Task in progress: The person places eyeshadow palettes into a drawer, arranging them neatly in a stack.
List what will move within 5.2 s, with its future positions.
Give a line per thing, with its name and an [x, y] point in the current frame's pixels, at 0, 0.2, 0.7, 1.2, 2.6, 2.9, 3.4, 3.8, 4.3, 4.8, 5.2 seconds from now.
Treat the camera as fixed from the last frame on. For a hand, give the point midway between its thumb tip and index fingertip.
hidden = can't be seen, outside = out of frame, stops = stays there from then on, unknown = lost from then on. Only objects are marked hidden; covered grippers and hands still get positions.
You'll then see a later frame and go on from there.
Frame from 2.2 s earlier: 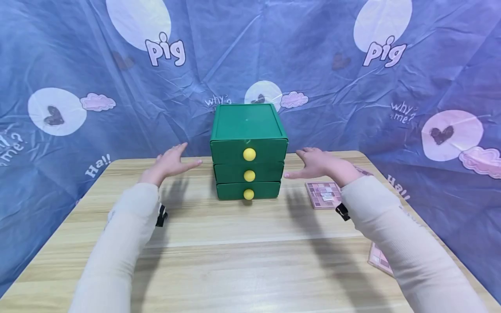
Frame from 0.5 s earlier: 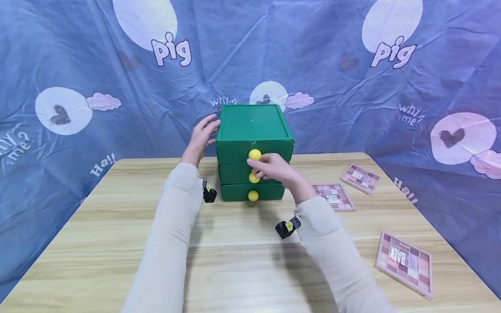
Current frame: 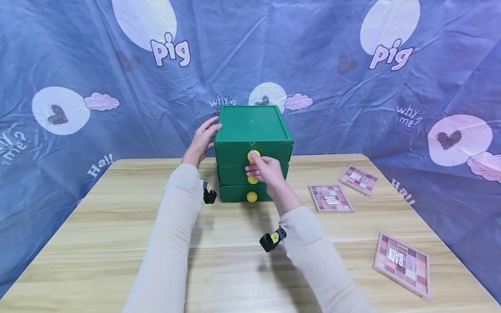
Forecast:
green drawer with yellow knob: [254, 154] [254, 155] [255, 160] [256, 165] [259, 177] stops
right hand: [254, 158] [254, 160] [257, 171] [259, 182] [263, 212] [264, 219] [263, 220] [264, 222] [291, 230] [341, 231] [377, 243]

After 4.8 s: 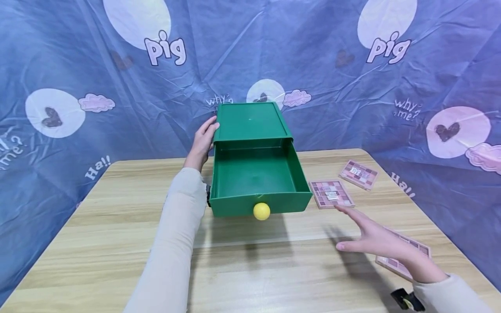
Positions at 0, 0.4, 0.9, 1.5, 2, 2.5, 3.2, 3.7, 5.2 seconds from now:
pink eyeshadow palette: [404, 256] [404, 256] [404, 256] [404, 255] [396, 250] [386, 234] [370, 198] [353, 177] [275, 161]
right hand: [342, 227] [378, 237] [391, 248] [392, 248] [386, 244] [378, 227] [359, 193] [341, 173] [260, 158]

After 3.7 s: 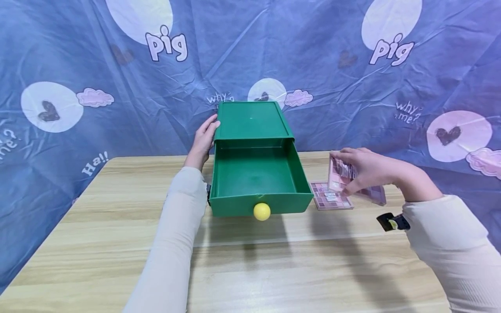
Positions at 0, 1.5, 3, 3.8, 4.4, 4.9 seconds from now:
pink eyeshadow palette: [356, 179] [278, 161] [248, 170] [244, 183] stops
right hand: [343, 175] [262, 158] [228, 168] [227, 186] stops

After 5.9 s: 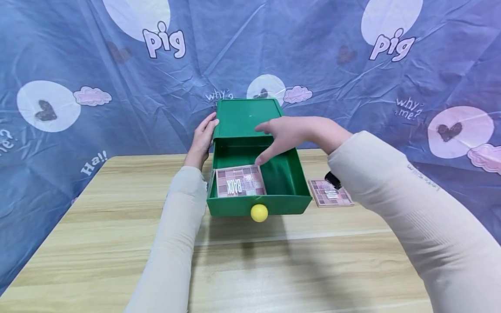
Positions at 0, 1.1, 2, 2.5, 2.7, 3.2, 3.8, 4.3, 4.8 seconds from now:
right hand: [259, 144] [326, 163] [334, 182] [332, 184] [332, 186] [336, 194] [338, 199] stops

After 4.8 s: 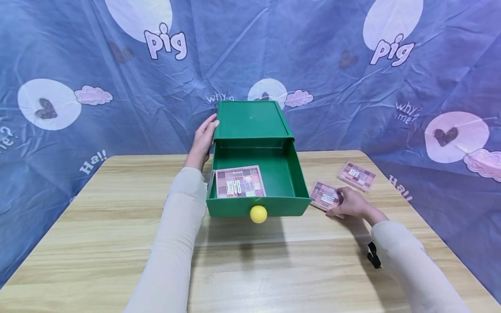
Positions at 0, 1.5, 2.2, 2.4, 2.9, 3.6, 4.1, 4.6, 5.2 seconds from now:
pink eyeshadow palette: [329, 198] [335, 175] [330, 160] [329, 158] [325, 154] [289, 154] [265, 163] [251, 175] [242, 179]
right hand: [340, 203] [349, 179] [343, 164] [342, 163] [339, 157] [302, 156] [275, 165] [261, 178] [253, 182]

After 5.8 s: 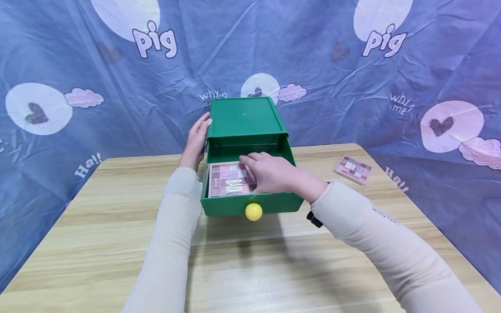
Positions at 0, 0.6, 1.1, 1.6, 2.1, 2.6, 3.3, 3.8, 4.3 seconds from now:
right hand: [247, 177] [256, 164] [278, 141] [311, 127] [342, 128] [350, 136] [356, 158] [358, 164] [356, 167]

